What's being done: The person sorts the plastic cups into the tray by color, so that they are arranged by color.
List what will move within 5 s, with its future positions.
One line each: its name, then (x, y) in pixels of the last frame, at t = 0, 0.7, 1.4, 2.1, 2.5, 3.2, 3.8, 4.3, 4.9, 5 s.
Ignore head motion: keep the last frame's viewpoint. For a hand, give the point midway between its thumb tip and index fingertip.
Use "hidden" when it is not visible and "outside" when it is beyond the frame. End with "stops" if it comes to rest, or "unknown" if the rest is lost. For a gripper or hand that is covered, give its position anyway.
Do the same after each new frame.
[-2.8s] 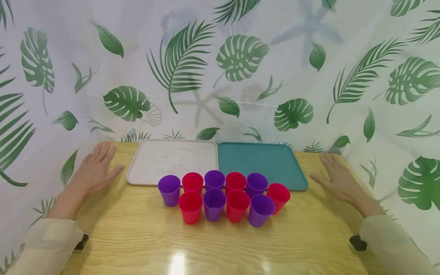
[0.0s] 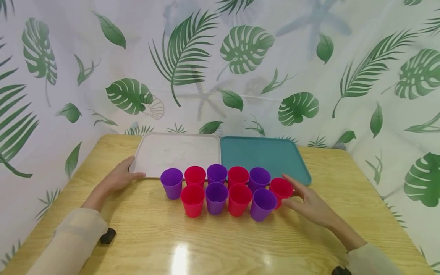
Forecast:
red plastic cup: (280, 191) (281, 190) (295, 171) (305, 148) (308, 135) (305, 133) (303, 134) (299, 135) (293, 141) (292, 142)
right hand: (283, 182) (281, 183) (296, 163) (307, 141) (311, 129) (308, 126) (306, 127) (302, 128) (295, 134) (295, 135)

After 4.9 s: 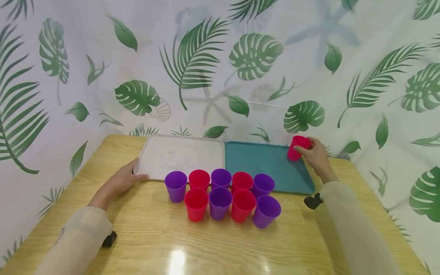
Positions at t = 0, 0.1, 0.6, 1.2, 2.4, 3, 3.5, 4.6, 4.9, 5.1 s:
red plastic cup: (298, 148) (297, 149) (294, 150) (308, 149) stops
red plastic cup: (242, 182) (242, 182) (242, 182) (242, 182) (242, 182) (242, 182) (242, 182) (242, 182) (246, 176) (249, 161)
right hand: (300, 141) (299, 142) (301, 142) (321, 139) (262, 170) (254, 173) (252, 175) (248, 178) (253, 169) (258, 155)

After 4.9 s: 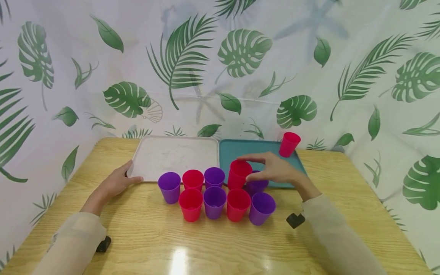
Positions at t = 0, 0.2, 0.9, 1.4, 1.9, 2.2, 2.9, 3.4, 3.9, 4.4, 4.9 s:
red plastic cup: (239, 173) (242, 159) (268, 120) (273, 125) (263, 136) (263, 140) (264, 143) stops
right hand: (246, 166) (251, 152) (276, 116) (279, 120) (269, 130) (270, 133) (272, 132) (269, 138) (258, 166) (249, 183) (245, 191)

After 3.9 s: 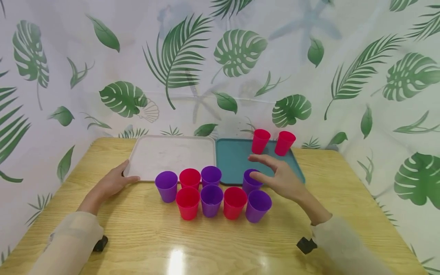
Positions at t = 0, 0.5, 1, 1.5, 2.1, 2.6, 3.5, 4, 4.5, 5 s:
red plastic cup: (234, 203) (234, 203) (234, 203) (235, 202) (237, 189) (248, 151) (245, 128) (239, 138) (238, 140) (236, 141)
right hand: (254, 164) (245, 181) (241, 189) (240, 194) (245, 184) (257, 146) (251, 123) (245, 132) stops

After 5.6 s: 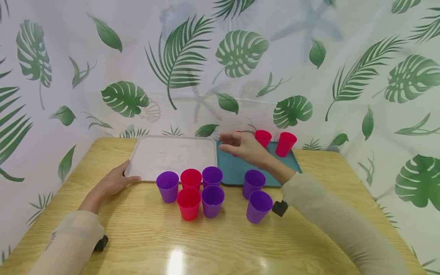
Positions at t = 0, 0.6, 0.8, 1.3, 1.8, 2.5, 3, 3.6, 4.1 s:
red plastic cup: (191, 179) (191, 179) (191, 179) (191, 179) (191, 179) (192, 179) (197, 166) (237, 117) (274, 115)
right hand: (226, 142) (208, 162) (205, 167) (204, 172) (202, 174) (202, 175) (208, 158) (247, 114) (282, 111)

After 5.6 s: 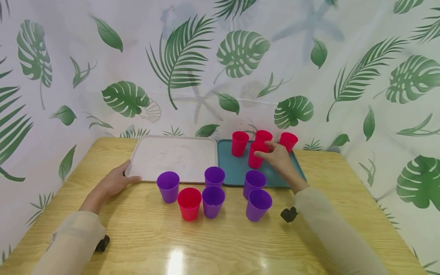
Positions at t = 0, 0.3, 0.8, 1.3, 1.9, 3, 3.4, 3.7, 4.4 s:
right hand: (263, 146) (262, 146) (271, 140) (246, 149) (221, 164) (201, 190) (200, 192) stops

